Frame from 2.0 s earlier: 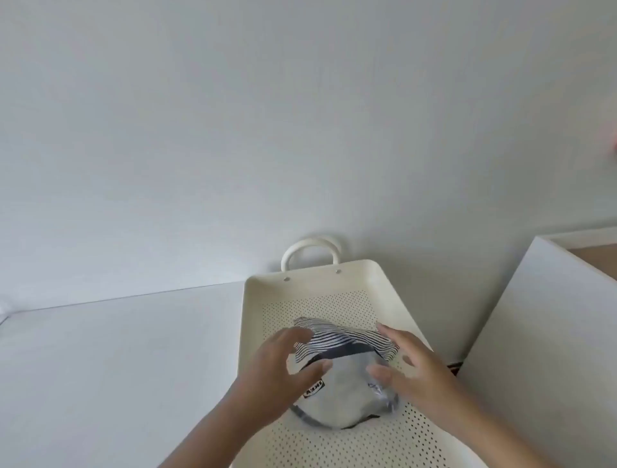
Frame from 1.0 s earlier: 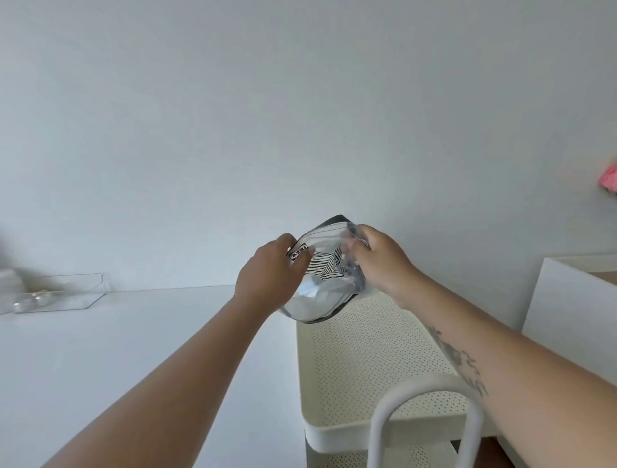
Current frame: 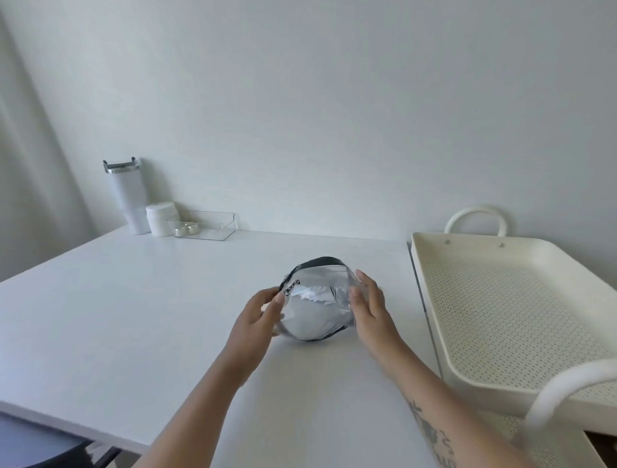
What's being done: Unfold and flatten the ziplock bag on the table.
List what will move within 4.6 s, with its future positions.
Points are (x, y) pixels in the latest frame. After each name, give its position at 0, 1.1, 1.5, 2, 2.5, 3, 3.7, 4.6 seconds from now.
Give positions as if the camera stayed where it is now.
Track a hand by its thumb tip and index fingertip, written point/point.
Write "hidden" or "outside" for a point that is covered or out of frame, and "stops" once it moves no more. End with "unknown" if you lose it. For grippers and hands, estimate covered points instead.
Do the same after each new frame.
clear ziplock bag with black stripes: (317, 299) (316, 303) (315, 310) (310, 302) (319, 300) (312, 308) (311, 313) (305, 316)
left hand: (282, 294)/(288, 291) (273, 309)/(260, 320) (263, 310)/(249, 330) (269, 310)/(270, 308) (273, 316)/(267, 301) (259, 309)/(259, 317) (303, 272)/(305, 268) (315, 301)/(316, 280)
right hand: (354, 286)/(355, 270) (358, 306)/(366, 308) (364, 296)/(377, 310) (356, 323)/(358, 309) (371, 312)/(374, 309) (371, 323)/(368, 318) (358, 322)/(347, 314) (370, 331)/(358, 310)

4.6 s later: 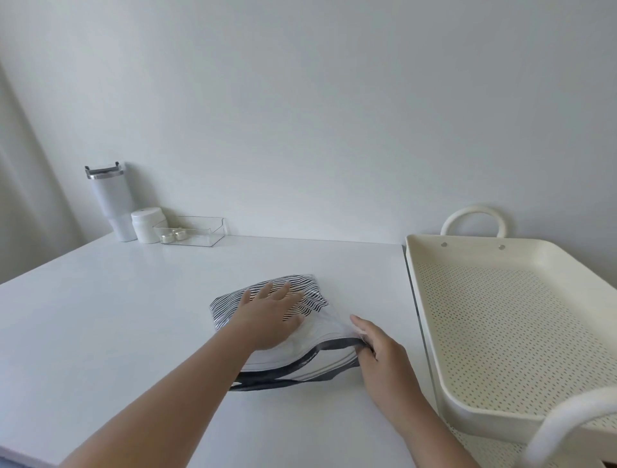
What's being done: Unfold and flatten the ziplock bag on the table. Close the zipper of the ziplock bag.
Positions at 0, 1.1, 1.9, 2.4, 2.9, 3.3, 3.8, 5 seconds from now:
clear ziplock bag with black stripes: (289, 330) (283, 333) (260, 333) (259, 339) (247, 344) (220, 352) (252, 341) (238, 346)
left hand: (302, 313)/(303, 289) (258, 346)/(272, 326) (242, 349)/(234, 319) (240, 349)/(241, 319) (283, 332)/(276, 310) (288, 333)/(289, 335) (261, 350)/(259, 341) (275, 335)/(278, 332)
right hand: (359, 346)/(345, 322) (242, 430)/(253, 370) (273, 378)/(296, 337) (337, 304)/(342, 297) (334, 313)/(326, 314) (322, 334)/(313, 308) (306, 335)/(304, 339) (297, 333)/(290, 331)

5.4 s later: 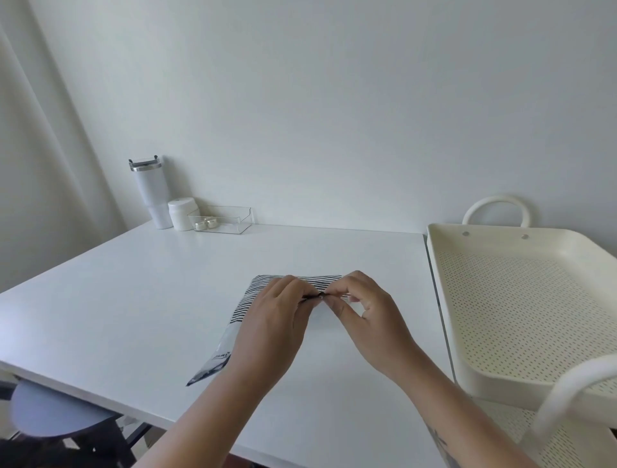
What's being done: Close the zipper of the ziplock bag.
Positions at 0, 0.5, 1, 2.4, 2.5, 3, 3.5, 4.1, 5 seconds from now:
clear ziplock bag with black stripes: (280, 311) (287, 315) (298, 315) (313, 307) (314, 308) (314, 308) (317, 307) (330, 301) (337, 299)
left hand: (315, 297)/(315, 297) (336, 317)/(332, 315) (342, 334)/(338, 331) (334, 340)/(332, 345) (339, 344)/(336, 345) (329, 337)/(333, 340) (333, 348)/(328, 351) (337, 347)/(332, 348) (328, 340)/(326, 344)
right hand: (326, 297)/(321, 298) (344, 313)/(343, 312) (355, 323)/(351, 324) (353, 339)/(349, 336) (355, 336)/(350, 339) (359, 335)/(357, 338) (349, 339)/(343, 337) (351, 332)/(347, 338) (347, 336)/(344, 335)

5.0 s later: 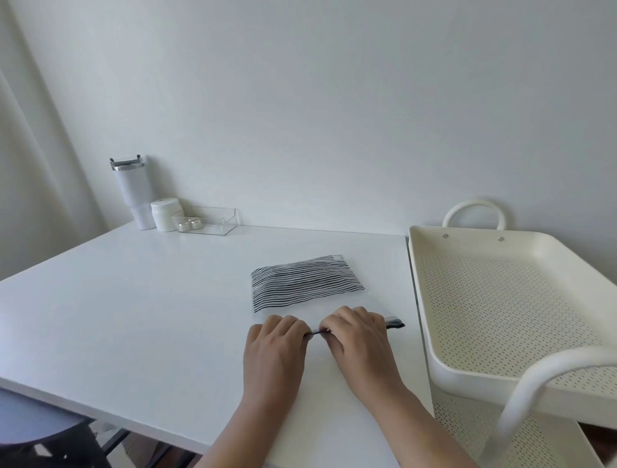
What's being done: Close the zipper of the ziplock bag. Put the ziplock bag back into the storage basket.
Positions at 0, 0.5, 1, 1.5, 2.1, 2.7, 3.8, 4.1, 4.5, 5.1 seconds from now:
clear ziplock bag with black stripes: (316, 299) (321, 298) (327, 297) (326, 299) (320, 300) (315, 301) (305, 298) (309, 297) (313, 296) (298, 279)
left hand: (307, 339)/(304, 344) (304, 346)/(307, 345) (312, 346)/(309, 337) (310, 345)/(310, 335) (300, 343)/(299, 343) (290, 342)/(296, 339) (258, 335)/(264, 328) (268, 344)/(270, 333) (266, 349)/(275, 334) (258, 292)/(263, 294)
right hand: (325, 335)/(322, 334) (323, 336)/(321, 335) (321, 336)/(319, 337) (325, 337)/(325, 339) (335, 334)/(333, 338) (341, 335)/(335, 333) (380, 331)/(364, 313) (332, 341)/(330, 308) (341, 335)/(335, 338) (333, 292)/(333, 293)

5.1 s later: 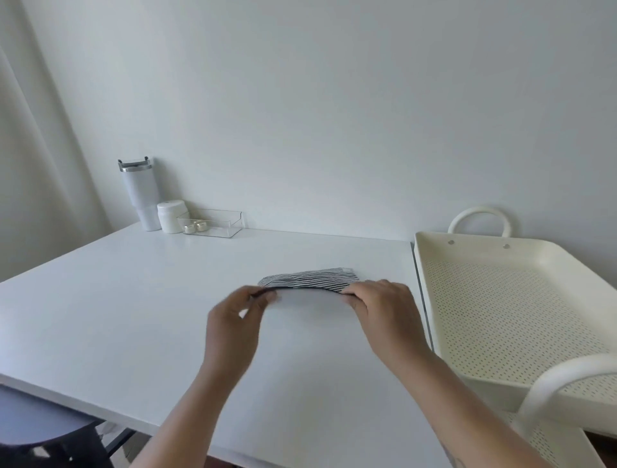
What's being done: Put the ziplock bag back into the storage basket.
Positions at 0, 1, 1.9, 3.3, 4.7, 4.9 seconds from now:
clear ziplock bag with black stripes: (310, 283) (324, 344) (325, 349) (321, 344) (319, 340) (310, 339)
left hand: (270, 296)/(276, 297) (309, 320)/(308, 306) (295, 329)/(293, 307) (288, 329)/(287, 326) (288, 327)/(285, 311) (299, 316)/(298, 311)
right hand: (344, 297)/(345, 298) (421, 272)/(399, 255) (313, 317)/(318, 295) (351, 319)/(366, 292) (345, 330)/(362, 307) (358, 342)/(367, 320)

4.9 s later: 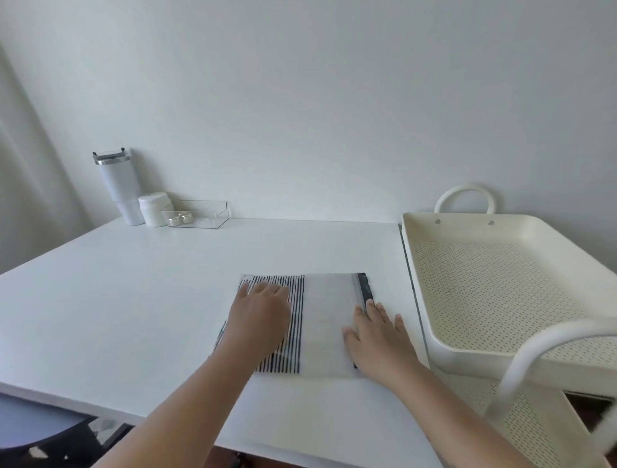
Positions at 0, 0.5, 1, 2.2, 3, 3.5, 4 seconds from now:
clear ziplock bag with black stripes: (302, 323) (302, 309) (316, 290) (435, 163) (506, 261) (500, 295) (500, 295)
left hand: (289, 301)/(288, 296) (310, 345)/(324, 335) (304, 331)/(304, 335) (383, 82)/(387, 89) (460, 256)/(463, 264) (496, 298)/(471, 300) (487, 305)/(458, 278)
right hand: (348, 323)/(357, 302) (370, 335)/(348, 321) (340, 331)/(338, 327) (495, 75)/(494, 82) (567, 255)/(552, 253) (555, 305)/(552, 315) (521, 298)/(520, 291)

